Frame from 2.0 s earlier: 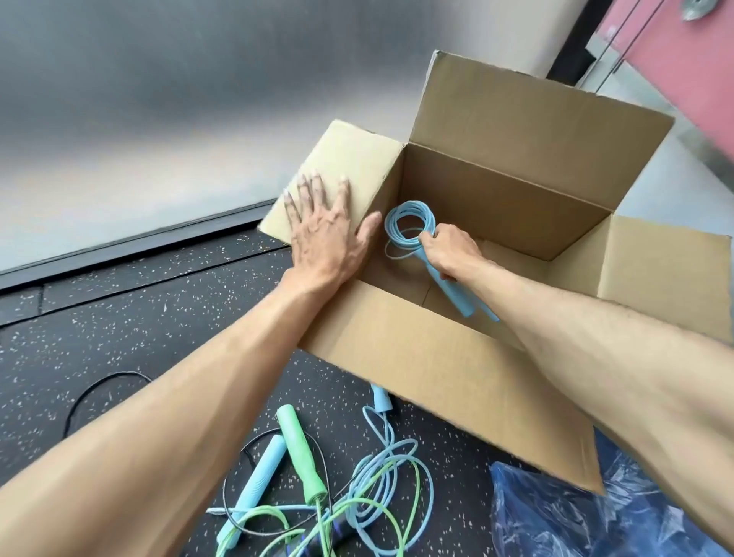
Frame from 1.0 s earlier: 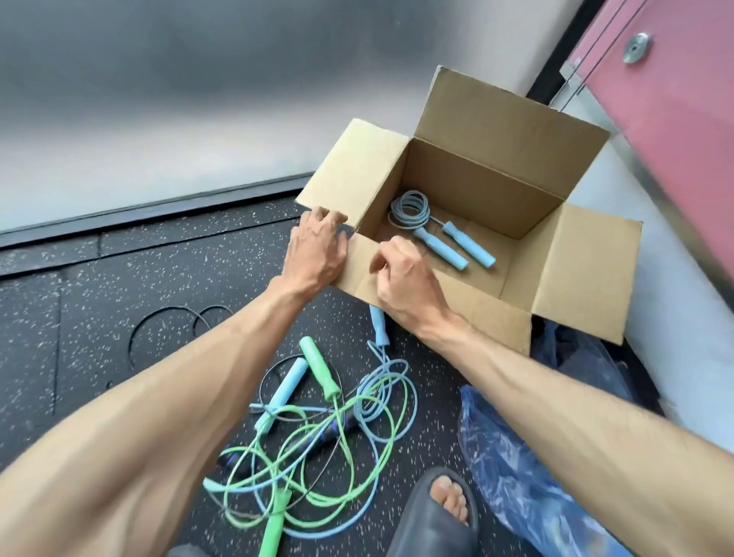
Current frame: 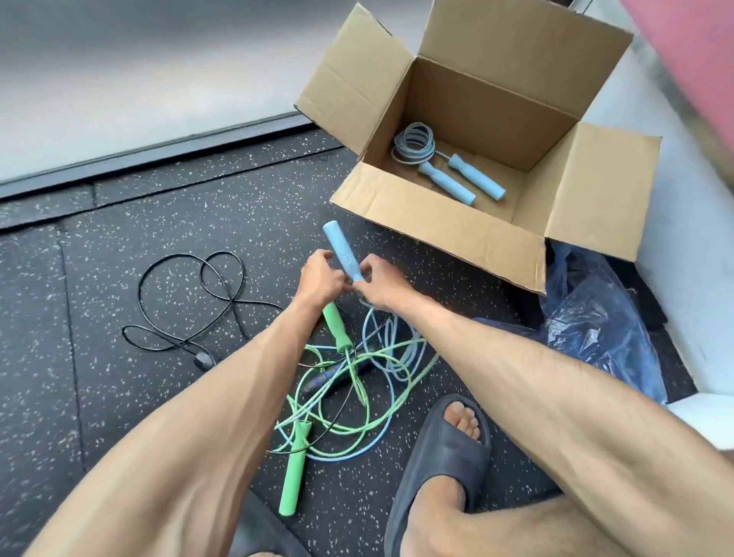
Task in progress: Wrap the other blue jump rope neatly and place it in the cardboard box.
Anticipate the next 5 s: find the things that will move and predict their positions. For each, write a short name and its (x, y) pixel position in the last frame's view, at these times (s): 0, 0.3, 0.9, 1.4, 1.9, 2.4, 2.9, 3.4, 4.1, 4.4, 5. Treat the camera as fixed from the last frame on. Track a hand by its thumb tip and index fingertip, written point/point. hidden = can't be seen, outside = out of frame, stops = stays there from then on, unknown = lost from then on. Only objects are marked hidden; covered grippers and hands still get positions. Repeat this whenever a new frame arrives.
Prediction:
light blue jump rope: (373, 322) (332, 308) (281, 287) (174, 300) (169, 314) (49, 282) (1, 289) outside outside outside outside
left hand: (343, 281)/(332, 261) (271, 263)/(259, 206) (22, 211)/(9, 200) outside outside outside/(36, 266) outside outside outside/(43, 263) outside outside
right hand: (353, 283)/(359, 277) (297, 277)/(310, 276) (165, 163)/(168, 181) (183, 241)/(171, 227) (109, 121)/(117, 170) (8, 79)/(47, 107) (136, 223)/(156, 214) (68, 280)/(75, 289) outside/(30, 100) (104, 158)/(127, 166) (70, 328)/(89, 331)

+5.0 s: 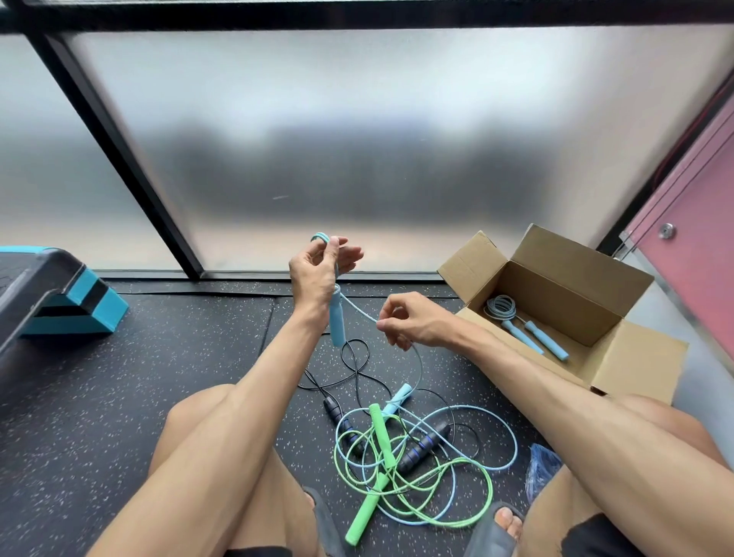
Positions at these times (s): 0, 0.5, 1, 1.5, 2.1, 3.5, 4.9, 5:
light blue jump rope: (338, 293) (363, 308) (381, 290) (343, 287) (367, 311) (355, 278) (344, 283) (337, 281)
left hand: (336, 241)/(348, 245) (381, 278)/(393, 305) (369, 246)/(382, 262) (327, 242)/(342, 246) (385, 283)/(394, 307) (357, 254)/(360, 267) (322, 237)/(342, 241) (323, 236)/(341, 246)
right hand: (379, 323)/(384, 325) (394, 275)/(396, 284) (407, 272)/(409, 277) (384, 324)/(389, 324) (397, 279)/(398, 285) (382, 297)/(387, 306) (387, 331)/(394, 332) (383, 324)/(390, 325)

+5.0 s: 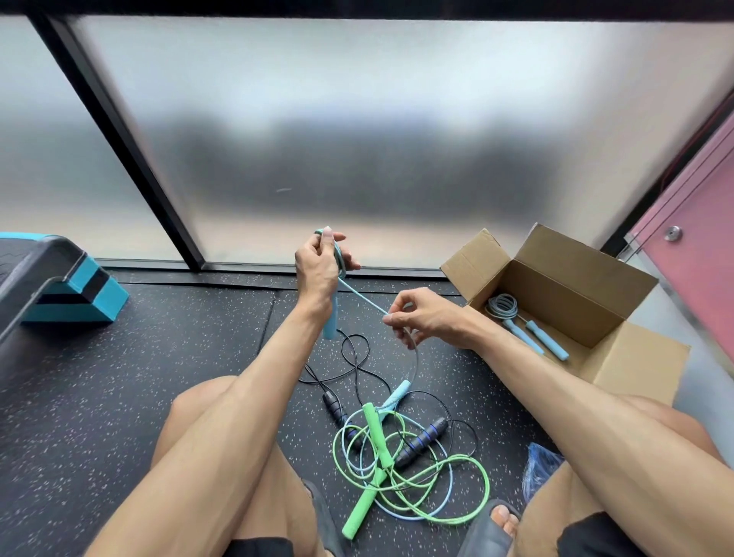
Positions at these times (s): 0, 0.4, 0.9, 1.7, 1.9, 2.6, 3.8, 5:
light blue jump rope: (339, 276) (367, 293) (382, 309) (361, 271) (335, 265) (376, 300) (353, 254) (368, 268)
left hand: (327, 230)/(344, 240) (375, 258)/(376, 278) (390, 279)/(390, 298) (345, 227)/(359, 231) (331, 225)/(344, 232) (399, 270)/(402, 302) (352, 229)/(359, 241) (343, 217)/(366, 235)
right hand: (385, 320)/(392, 321) (388, 292)/(393, 298) (392, 279)/(399, 278) (389, 319)/(397, 324) (384, 331)/(393, 332) (413, 255)/(412, 267) (382, 310)/(387, 316) (400, 308)/(404, 317)

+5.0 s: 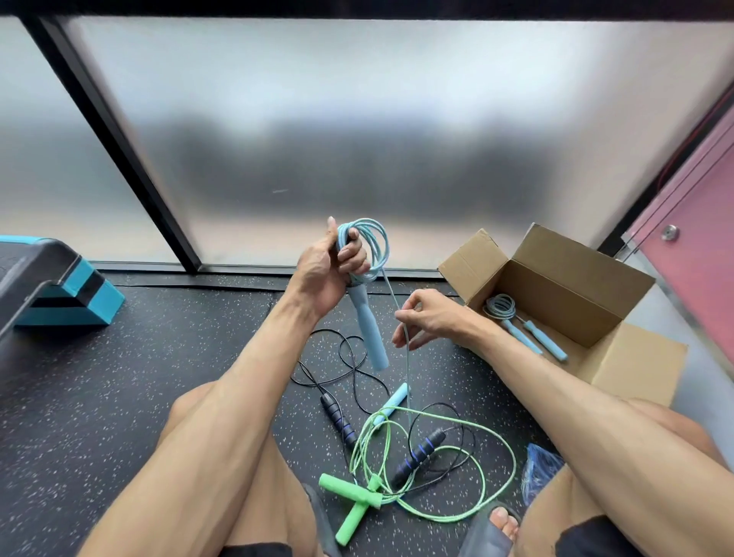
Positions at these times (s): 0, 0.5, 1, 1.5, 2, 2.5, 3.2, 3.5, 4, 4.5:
light blue jump rope: (364, 270) (345, 256) (333, 245) (376, 299) (362, 257) (330, 256) (378, 301) (376, 292) (337, 260) (374, 294)
left hand: (338, 219)/(361, 237) (334, 211)/(352, 223) (338, 221)/(344, 237) (391, 267)/(393, 298) (334, 212)/(367, 231) (326, 219)/(342, 237) (389, 262)/(385, 292) (371, 238)/(377, 263) (324, 213)/(345, 228) (382, 275)/(373, 303)
right hand: (396, 310)/(401, 319) (384, 301)/(385, 308) (380, 302)/(379, 311) (411, 246)/(407, 261) (403, 289)/(405, 291) (380, 314)/(382, 318) (396, 259)/(406, 259) (402, 260)/(400, 275) (384, 331)/(391, 332) (389, 295)/(391, 304)

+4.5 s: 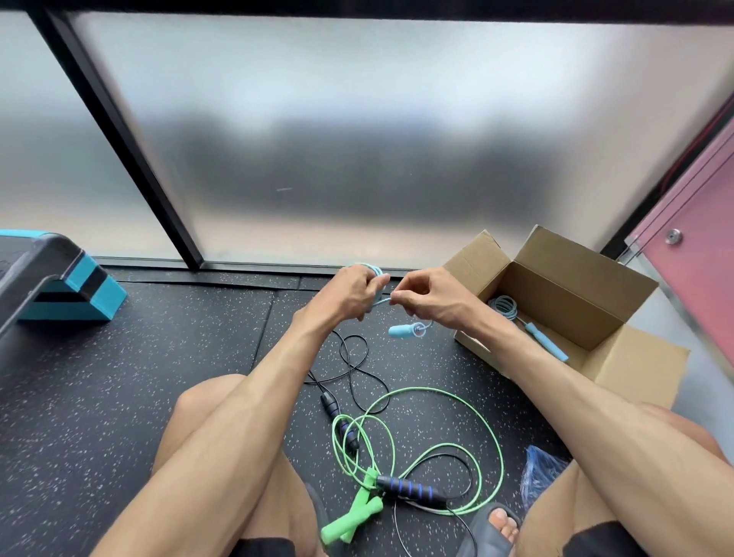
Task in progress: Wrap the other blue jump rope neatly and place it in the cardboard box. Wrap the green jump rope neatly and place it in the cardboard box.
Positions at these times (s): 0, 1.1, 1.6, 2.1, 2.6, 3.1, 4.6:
light blue jump rope: (378, 293) (400, 286) (416, 285) (465, 303) (533, 308) (514, 329) (510, 321)
green jump rope: (396, 462) (396, 462) (396, 462) (396, 462) (396, 462) (396, 462) (383, 472)
left hand: (386, 274)/(377, 302) (387, 238)/(396, 255) (399, 241)/(410, 251) (439, 264)/(456, 266) (494, 289)/(499, 291) (476, 307)/(474, 292) (375, 476)/(365, 470)
right hand: (393, 294)/(395, 303) (435, 256)/(404, 285) (428, 273)/(422, 284) (473, 286)/(471, 295) (542, 291)/(545, 300) (514, 314)/(520, 318) (396, 473)/(391, 471)

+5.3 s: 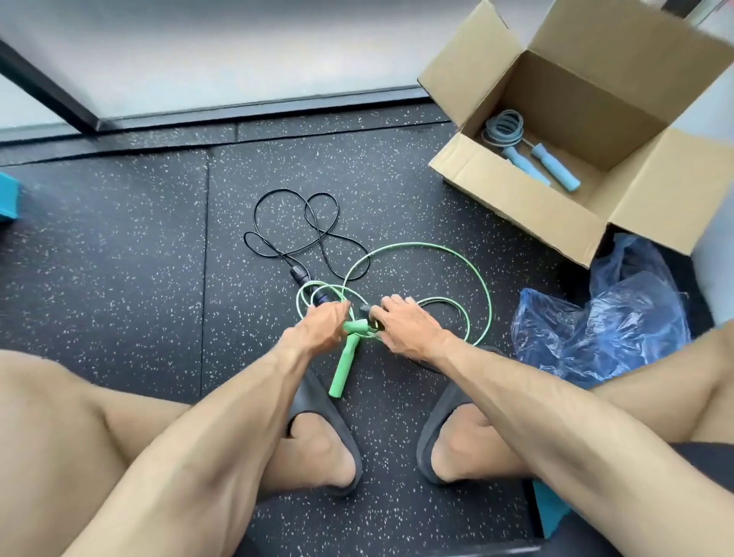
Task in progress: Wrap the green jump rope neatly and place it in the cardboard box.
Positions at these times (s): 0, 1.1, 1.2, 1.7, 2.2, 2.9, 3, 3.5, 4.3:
green jump rope: (367, 316) (382, 255) (378, 257) (386, 267) (371, 271) (371, 239) (368, 227) (346, 236) (371, 175)
left hand: (339, 327)/(342, 320) (307, 118)/(325, 131) (299, 135)/(322, 143) (330, 133)/(345, 152) (285, 96)/(292, 113) (330, 93)/(355, 134) (300, 69)/(337, 93) (263, 66)/(283, 81) outside
right hand: (379, 332)/(374, 312) (341, 119)/(368, 134) (353, 141)/(372, 169) (375, 194)/(385, 211) (334, 196)/(332, 201) (370, 105)/(368, 122) (367, 141)/(365, 158) (329, 191)/(334, 200) (380, 49)/(380, 65)

